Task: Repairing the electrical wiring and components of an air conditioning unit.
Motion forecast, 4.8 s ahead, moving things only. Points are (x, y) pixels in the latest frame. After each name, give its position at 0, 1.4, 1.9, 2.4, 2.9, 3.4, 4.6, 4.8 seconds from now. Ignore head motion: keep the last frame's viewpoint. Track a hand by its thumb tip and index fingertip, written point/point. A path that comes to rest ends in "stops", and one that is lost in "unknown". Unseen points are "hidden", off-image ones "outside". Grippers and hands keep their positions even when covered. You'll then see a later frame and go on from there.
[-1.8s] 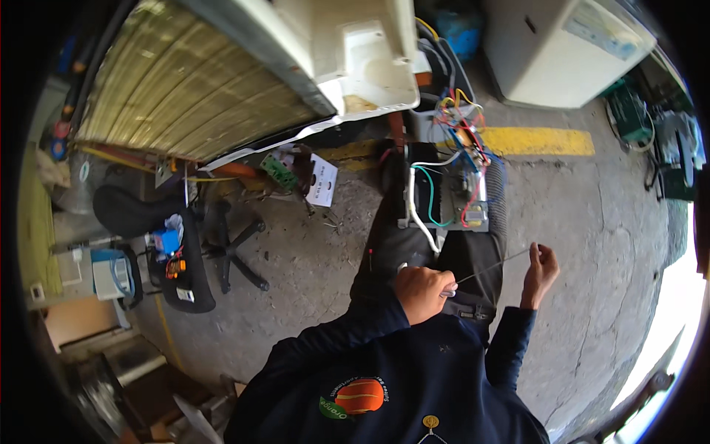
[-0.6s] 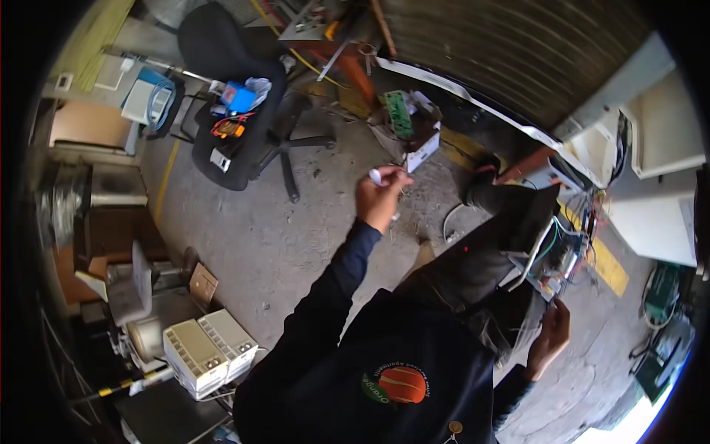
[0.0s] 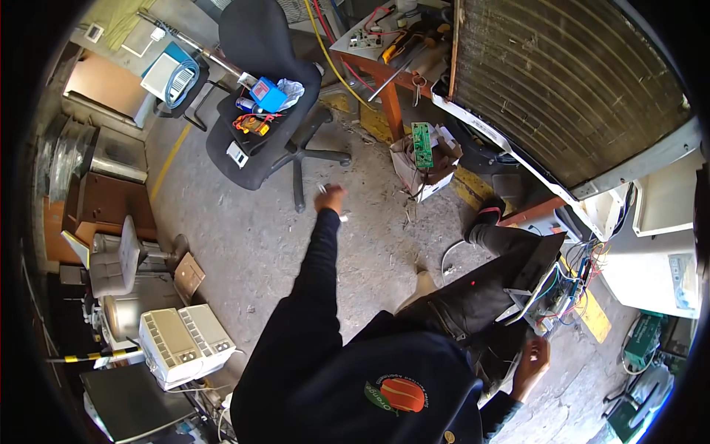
white ribbon cable with receiver module: (324, 191) (322, 69) (324, 47) (399, 232) (448, 261) (526, 309) (537, 277) (564, 254)
black sensor wire with red plug: hidden hidden hidden (526, 361) (526, 353) (540, 325) (573, 320) (576, 315)
left hand: (336, 180)/(335, 173) (346, 62)/(341, 63) (339, 50)/(338, 53) (416, 235)/(416, 233) (458, 272)/(452, 271) (534, 330)/(535, 320) (570, 264)/(569, 258) (568, 271)/(568, 263)
right hand: (529, 343)/(532, 336) (528, 337)/(527, 338) (522, 341)/(520, 343) (521, 350)/(522, 347) (524, 342)/(531, 337) (539, 331)/(538, 323) (568, 327)/(575, 322) (570, 322)/(576, 317)

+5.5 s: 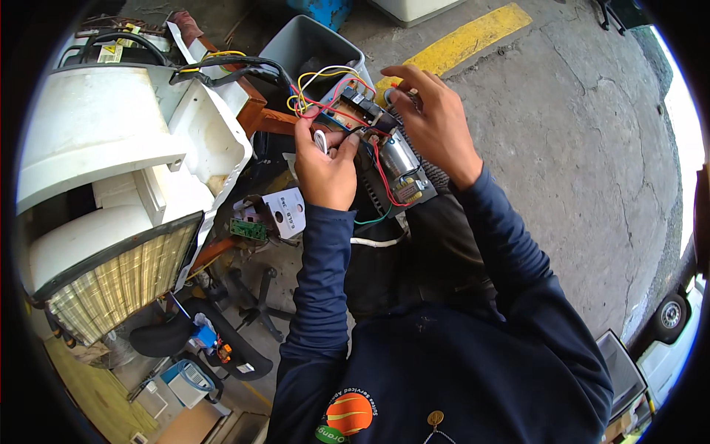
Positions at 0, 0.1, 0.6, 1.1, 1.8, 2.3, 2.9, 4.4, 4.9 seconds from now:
white ribbon cable with receiver module: (321, 142) (321, 144) (333, 133) (326, 140) (327, 137) (329, 133) (325, 129) stops
black sensor wire with red plug: (393, 89) (377, 92) (367, 93) (360, 105) (368, 127) (375, 145) (367, 143) (363, 142) (361, 142)
circuit board with coloured wires: (353, 111) (352, 111) (363, 116) (363, 128) (355, 135) (352, 135) stops
left hand: (352, 139)/(327, 114) (348, 141)/(325, 116) (346, 137)/(323, 115) (356, 154)/(325, 116) (357, 157)/(332, 118) (362, 156)/(332, 114) (366, 150)/(332, 115) (361, 150)/(332, 111) unknown
right hand: (395, 93)/(395, 86) (385, 87)/(385, 86) (375, 92)/(372, 99) (363, 97)/(362, 108) (394, 92)/(385, 83) (393, 150)/(384, 141) (383, 145)/(376, 134) (376, 146)/(369, 138) (370, 145)/(366, 138)

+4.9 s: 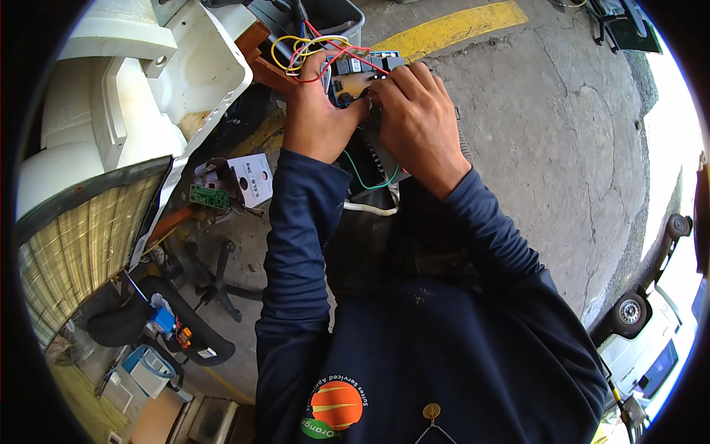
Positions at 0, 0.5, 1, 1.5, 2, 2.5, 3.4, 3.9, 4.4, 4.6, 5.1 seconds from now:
white ribbon cable with receiver module: (326, 79) (328, 78) (329, 77) (330, 78) (329, 77) (326, 77) (320, 79) (316, 80) (307, 120) (313, 147) (333, 191)
black sensor wire with red plug: (369, 95) (371, 96) (371, 95) (373, 97) (372, 94) (370, 91) (420, 116) (429, 131) (380, 115) stops
thin black twist tie: hidden hidden hidden hidden hidden hidden hidden hidden hidden (310, 150) (322, 191)
right hand: (379, 100)/(376, 92) (379, 95)/(379, 87) (384, 101)/(379, 92) (385, 93)/(380, 81) (383, 95)/(376, 83) (380, 114)/(373, 98) (430, 129)/(422, 95) (451, 168)/(439, 140) (424, 118)/(419, 99) (426, 136)/(427, 117) (395, 196)/(401, 171)

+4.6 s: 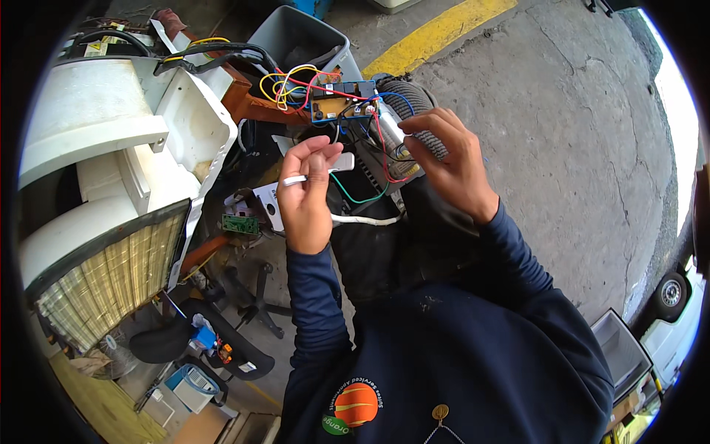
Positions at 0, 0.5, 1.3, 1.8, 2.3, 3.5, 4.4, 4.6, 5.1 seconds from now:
white ribbon cable with receiver module: (308, 175) (318, 213) (356, 198) (363, 201) (374, 236) (378, 238) (355, 221) (353, 230) (373, 234)
thin black twist tie: (306, 178) (309, 214) (359, 206) (367, 209) (377, 231) (381, 231) (426, 220) (424, 217) hidden
left hand: (324, 160)/(321, 137) (327, 213)/(330, 169) (364, 221)/(354, 185) (367, 219)/(367, 198) (365, 224)/(374, 216) (372, 223)/(381, 216) (359, 226)/(352, 212) (370, 231)/(377, 217) (385, 234)/(382, 235)
right hand: (411, 147)/(407, 130) (380, 210)/(382, 186) (369, 213)/(372, 206) (381, 215)/(379, 208) (388, 237)/(381, 233) (399, 232)/(390, 238) (427, 225)/(437, 222) (427, 223)/(443, 215) (409, 236)/(401, 231)

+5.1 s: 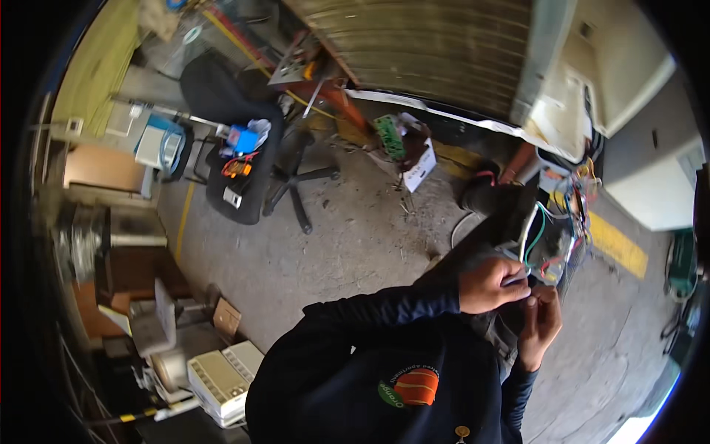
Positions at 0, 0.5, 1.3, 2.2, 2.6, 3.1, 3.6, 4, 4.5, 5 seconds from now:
white ribbon cable with receiver module: (514, 279) (458, 252) (337, 219) (278, 162) (370, 203) (480, 235) (518, 257) (531, 269) (532, 272) (505, 281)
left hand: (520, 287)/(515, 285) (466, 260)/(459, 255) (330, 191)/(336, 201) (249, 148)/(255, 146) (355, 178)/(365, 173) (479, 227)/(502, 226) (499, 252)/(508, 254) (513, 252)/(516, 259) (511, 275)/(517, 270) (498, 275)/(506, 273)
right hand: (524, 304)/(527, 296) (480, 268)/(483, 267) (525, 258)/(523, 252) (529, 260)/(527, 254) (526, 270)/(525, 264) (485, 263)/(490, 252) (525, 274)/(534, 264) (547, 272)/(550, 264) (551, 264)/(556, 252) (531, 264)/(532, 255)

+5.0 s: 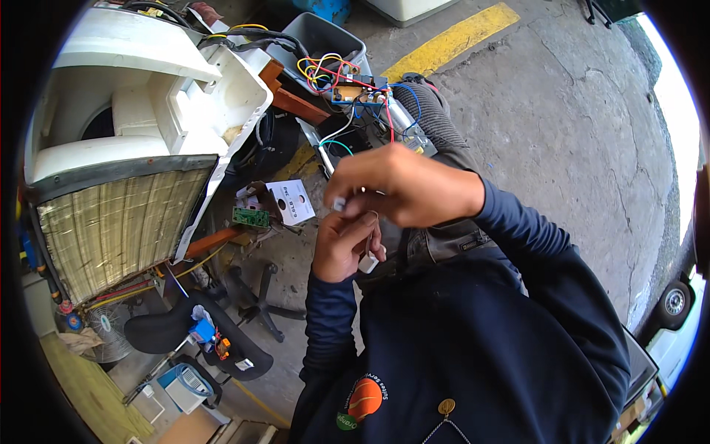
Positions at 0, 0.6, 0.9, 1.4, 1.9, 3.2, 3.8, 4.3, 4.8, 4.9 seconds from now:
white ribbon cable with receiver module: (366, 231) (373, 170) (373, 172) (378, 191) (384, 190) (385, 187) (386, 181) (378, 173) (370, 211) (357, 229)
left hand: (366, 227)/(373, 213) (376, 233)/(381, 210) (379, 228)/(378, 214) (374, 214)/(377, 208) (378, 218)/(383, 205) (363, 200)/(374, 196) (376, 212)/(378, 196) (373, 212)/(375, 190) (367, 195)/(374, 179) (363, 197)/(369, 182)
right hand: (355, 201)/(339, 200) (376, 149)/(366, 139) (380, 149)/(370, 136) (377, 166)/(367, 146) (390, 173)/(379, 148) (400, 163)/(396, 159) (391, 135)/(387, 127) (389, 122)/(385, 112) (388, 176)/(379, 177) (384, 206)/(372, 212)

